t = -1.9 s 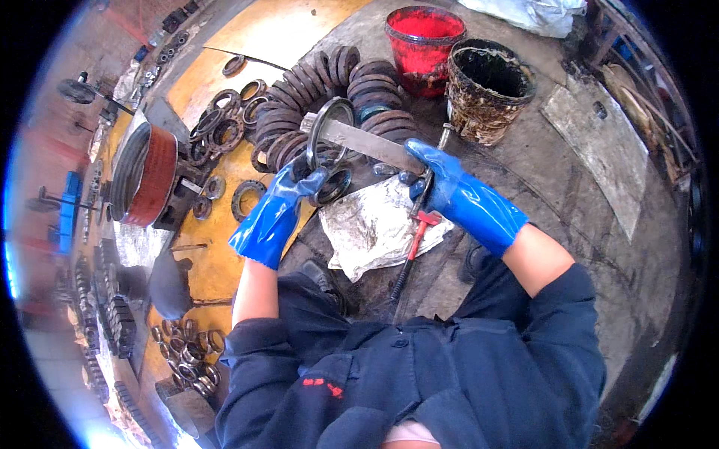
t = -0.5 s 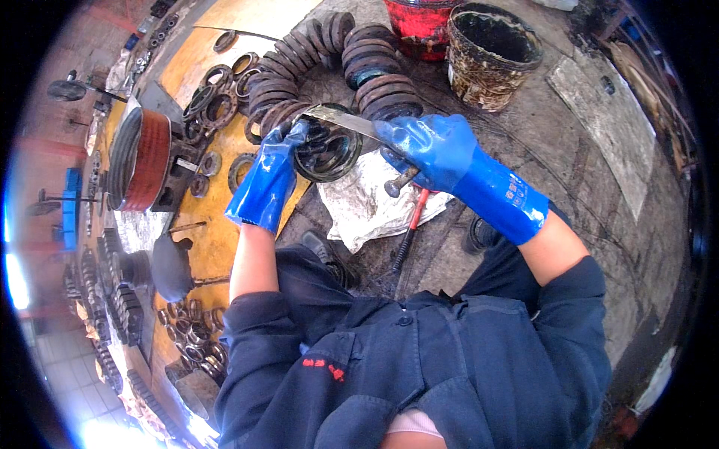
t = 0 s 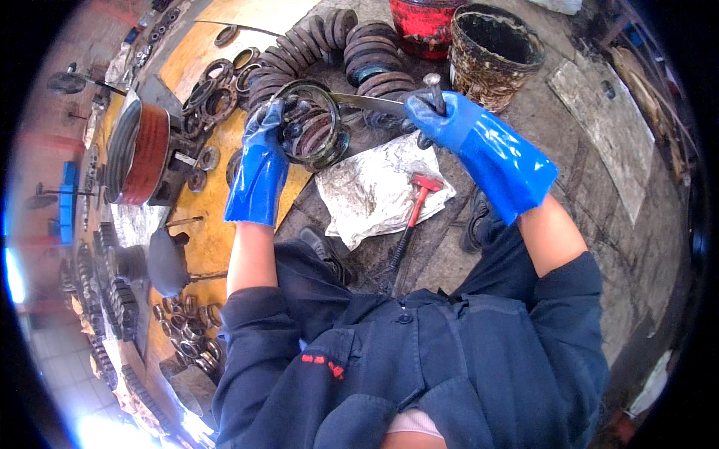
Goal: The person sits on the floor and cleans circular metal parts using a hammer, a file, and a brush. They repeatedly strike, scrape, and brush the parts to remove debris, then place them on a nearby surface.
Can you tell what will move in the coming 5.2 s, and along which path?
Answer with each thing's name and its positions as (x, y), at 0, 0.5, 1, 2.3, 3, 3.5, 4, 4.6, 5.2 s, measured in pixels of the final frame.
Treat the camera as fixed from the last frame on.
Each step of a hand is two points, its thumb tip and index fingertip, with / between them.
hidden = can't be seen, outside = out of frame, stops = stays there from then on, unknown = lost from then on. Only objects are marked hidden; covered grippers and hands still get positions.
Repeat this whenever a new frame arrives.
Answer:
steel bearing ring: (306, 122) (295, 120) (285, 112) (271, 87) (275, 100) (281, 99) (286, 90) (292, 108) hidden
flat metal scraper blade: (373, 104) (369, 116) (364, 128) (341, 122) (501, 60) (514, 55) (516, 92) (337, 81) (357, 111)
steel punch with bolt head: (436, 103) (436, 115) (434, 133) (423, 162) hidden hidden (542, 123) (405, 104) (431, 106)
left hand: (271, 110)/(281, 104) (261, 104)/(273, 97) (253, 97)/(266, 89) (234, 96)/(247, 76) (237, 104)/(252, 91) (250, 101)/(263, 88) (248, 102)/(262, 89) (256, 103)/(273, 93) unknown
right hand: (406, 107)/(404, 112) (399, 106)/(398, 125) (404, 116)/(402, 129) (398, 120)/(362, 150) (509, 68)/(514, 70) (525, 69)/(522, 69) (536, 92)/(523, 94) (383, 99)/(378, 78) (399, 104)/(393, 112)

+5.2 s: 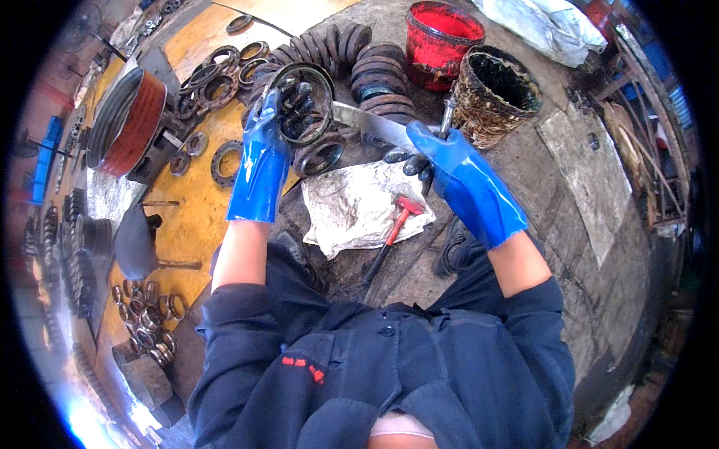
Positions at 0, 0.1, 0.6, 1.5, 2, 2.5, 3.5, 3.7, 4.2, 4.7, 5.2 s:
steel bearing ring: hidden hidden hidden (308, 94) (286, 101) (296, 103) (295, 114) (300, 115) (318, 117) (377, 102) outside
flat metal scraper blade: (373, 126) (369, 130) (352, 141) (353, 147) (376, 133) (364, 152) (466, 86) (498, 103) (449, 115) (404, 98) outside
steel punch with bolt head: (442, 135) (439, 142) (417, 173) (414, 183) (447, 166) (439, 172) (500, 116) (502, 125) (508, 151) (458, 154) outside
right hand: (415, 127)/(404, 134) (412, 131)/(401, 137) (403, 142)/(376, 159) (396, 154)/(377, 164) (424, 137)/(409, 147) (416, 147)/(401, 157) (493, 100)/(484, 101) (503, 116)/(506, 111) (489, 134)/(480, 131) (447, 114)/(443, 121) outside

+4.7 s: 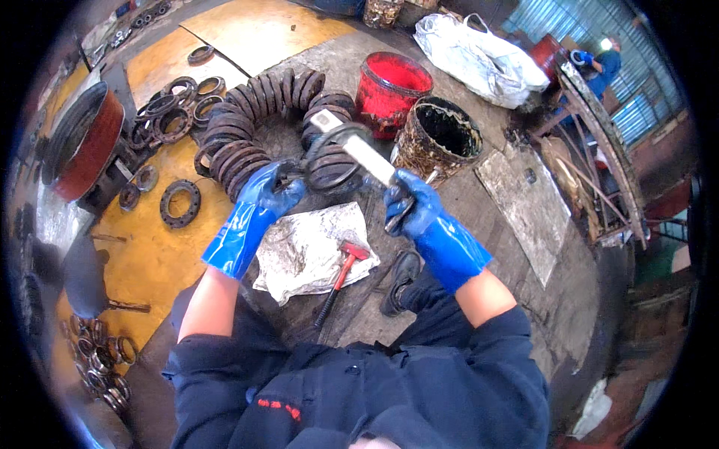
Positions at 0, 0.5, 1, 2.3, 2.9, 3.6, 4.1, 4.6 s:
steel bearing ring: (336, 155) (390, 53) hidden hidden hidden hidden hidden hidden
flat metal scraper blade: (362, 153) (411, 48) (415, 141) hidden (373, 179) (403, 192) (397, 191) (390, 183)
steel punch with bolt head: (409, 204) (444, 57) (455, 171) (384, 136) (377, 198) (422, 207) hidden hidden
rusty flanged bearing housing: (336, 175) (336, 175) (336, 175) (343, 178) (341, 184) (342, 188) (334, 201) (338, 204)
left hand: (298, 186)/(302, 180) (286, 168)/(285, 171) (266, 174)/(267, 172) (327, 162)/(333, 169) (325, 172)/(329, 178) (333, 175)/(335, 179) (328, 198)/(331, 201) (335, 204)/(339, 205)
right hand: (400, 168)/(396, 174) (439, 41)/(437, 43) (445, 146)/(438, 152) (388, 147)/(388, 144) (379, 200)/(381, 187) (411, 200)/(412, 205) (406, 208)/(414, 197) (345, 199)/(345, 189)

